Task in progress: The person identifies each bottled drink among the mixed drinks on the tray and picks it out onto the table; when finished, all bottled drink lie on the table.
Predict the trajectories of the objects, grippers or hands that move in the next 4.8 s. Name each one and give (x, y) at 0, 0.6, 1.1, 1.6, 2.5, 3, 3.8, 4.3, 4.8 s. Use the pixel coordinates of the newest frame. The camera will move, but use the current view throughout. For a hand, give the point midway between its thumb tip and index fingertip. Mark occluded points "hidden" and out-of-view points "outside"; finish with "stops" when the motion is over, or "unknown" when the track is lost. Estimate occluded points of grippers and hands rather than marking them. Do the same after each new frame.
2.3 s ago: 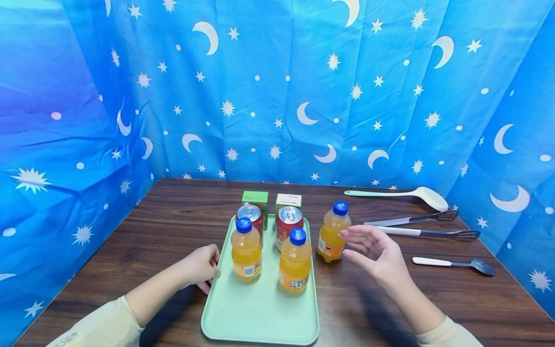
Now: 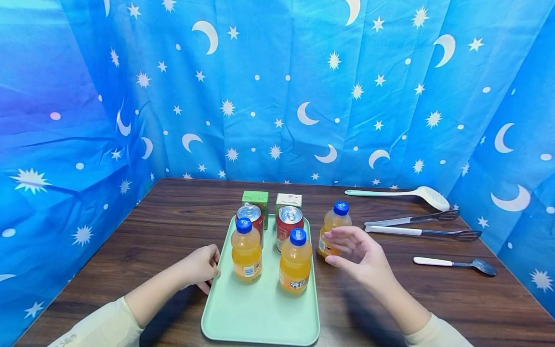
right hand: (334, 243) (328, 244) (325, 244) (321, 245) (311, 248) (308, 248) (303, 251) stops

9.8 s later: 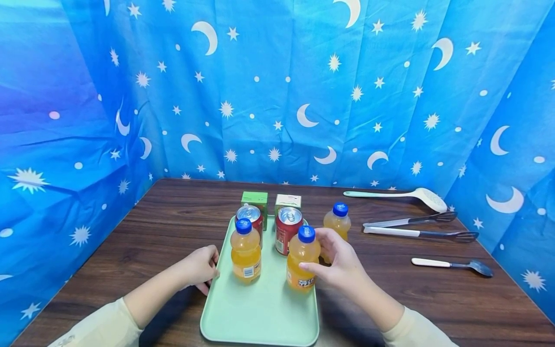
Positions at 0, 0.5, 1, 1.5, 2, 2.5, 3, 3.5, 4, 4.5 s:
orange soda bottle with blue cap: (303, 260) (308, 260) (312, 259) (315, 259) (319, 258) (322, 260) (327, 260) (329, 260) (333, 261) (336, 261)
right hand: (308, 248) (312, 248) (318, 246) (321, 244) (324, 244) (329, 245) (332, 245) (335, 245) (339, 246) (343, 246)

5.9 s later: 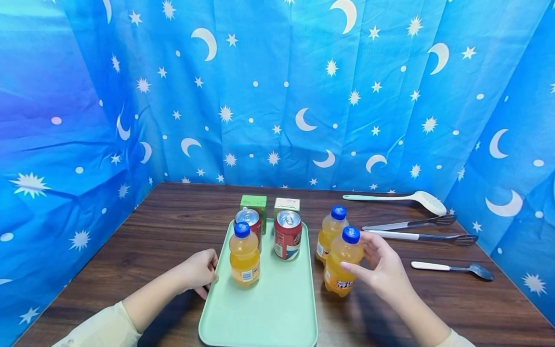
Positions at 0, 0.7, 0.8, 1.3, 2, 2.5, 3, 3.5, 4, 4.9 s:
orange soda bottle with blue cap: (343, 263) (347, 263) (347, 262) (349, 262) (352, 260) (355, 259) (359, 257) (363, 253) (366, 251) (371, 247)

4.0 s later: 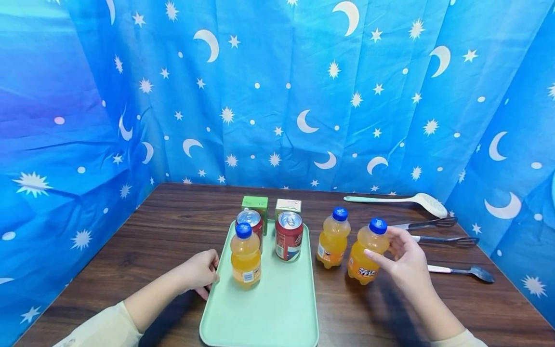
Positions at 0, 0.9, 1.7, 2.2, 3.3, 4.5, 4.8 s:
right hand: (376, 238) (380, 235) (384, 231) stops

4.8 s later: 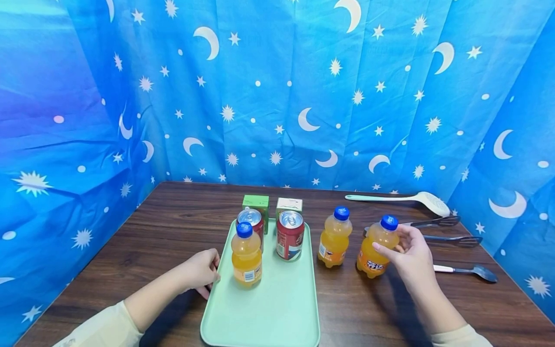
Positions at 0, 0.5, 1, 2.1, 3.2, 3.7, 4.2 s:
right hand: (388, 231) (393, 228) (403, 224) (412, 222) (382, 237) (370, 245) (363, 245)

